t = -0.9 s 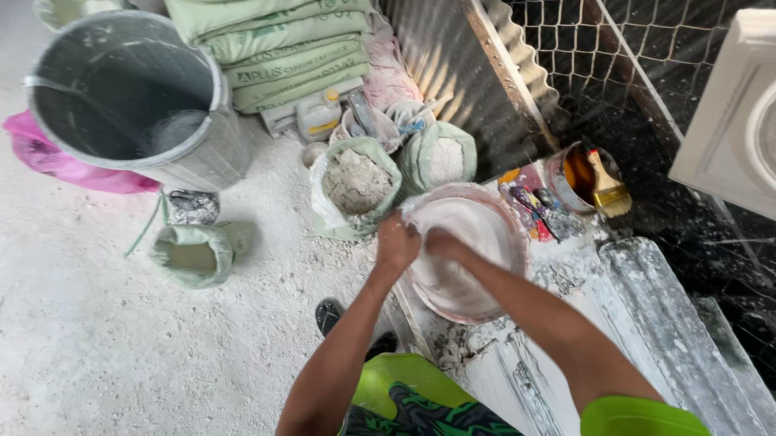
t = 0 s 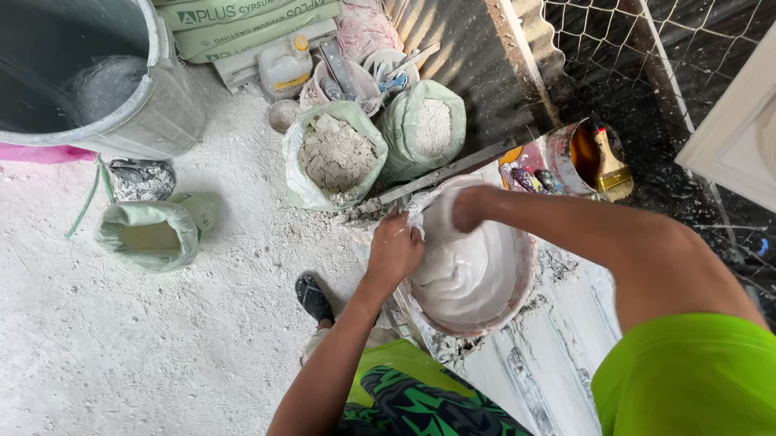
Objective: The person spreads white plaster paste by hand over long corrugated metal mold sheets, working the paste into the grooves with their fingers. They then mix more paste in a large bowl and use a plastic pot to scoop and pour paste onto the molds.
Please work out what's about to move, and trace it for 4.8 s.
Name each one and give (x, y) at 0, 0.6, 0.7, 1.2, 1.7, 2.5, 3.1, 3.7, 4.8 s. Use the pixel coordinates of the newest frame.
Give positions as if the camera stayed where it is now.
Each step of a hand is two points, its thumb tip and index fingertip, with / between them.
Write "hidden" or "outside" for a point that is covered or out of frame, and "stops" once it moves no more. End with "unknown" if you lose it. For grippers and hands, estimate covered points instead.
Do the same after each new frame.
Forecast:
orange plastic plaster bucket: (468, 256) (464, 257) (465, 258) (468, 262) (468, 263) (474, 267) (475, 262) (457, 239) (505, 306)
left hand: (411, 230)/(406, 219) (411, 232)/(406, 230) (411, 234)/(407, 233) (411, 238)/(404, 231) (413, 241)/(415, 231) (418, 250)/(415, 236) (422, 244)/(412, 235) (415, 201)/(391, 178) (504, 352)/(519, 355)
right hand: (452, 230)/(461, 227) (424, 260)/(429, 260) (429, 259)/(433, 260) (430, 259)/(432, 257) (431, 268)/(430, 265) (476, 251)/(472, 250) (470, 252)/(468, 239) (512, 267)/(520, 266) (504, 322)/(502, 322)

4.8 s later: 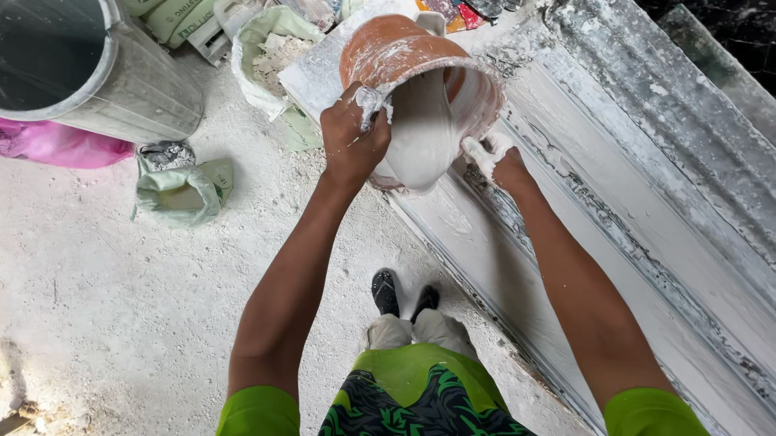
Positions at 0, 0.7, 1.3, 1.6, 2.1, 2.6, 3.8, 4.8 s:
orange plastic plaster bucket: (418, 99) (593, 264) outside outside outside outside outside (598, 416)
left hand: (383, 109)/(385, 94) (591, 323)/(592, 330) outside outside outside outside outside (518, 420)/(512, 405)
right hand: (461, 149)/(467, 155) (599, 291)/(598, 273) outside outside outside outside outside (638, 311)/(638, 299)

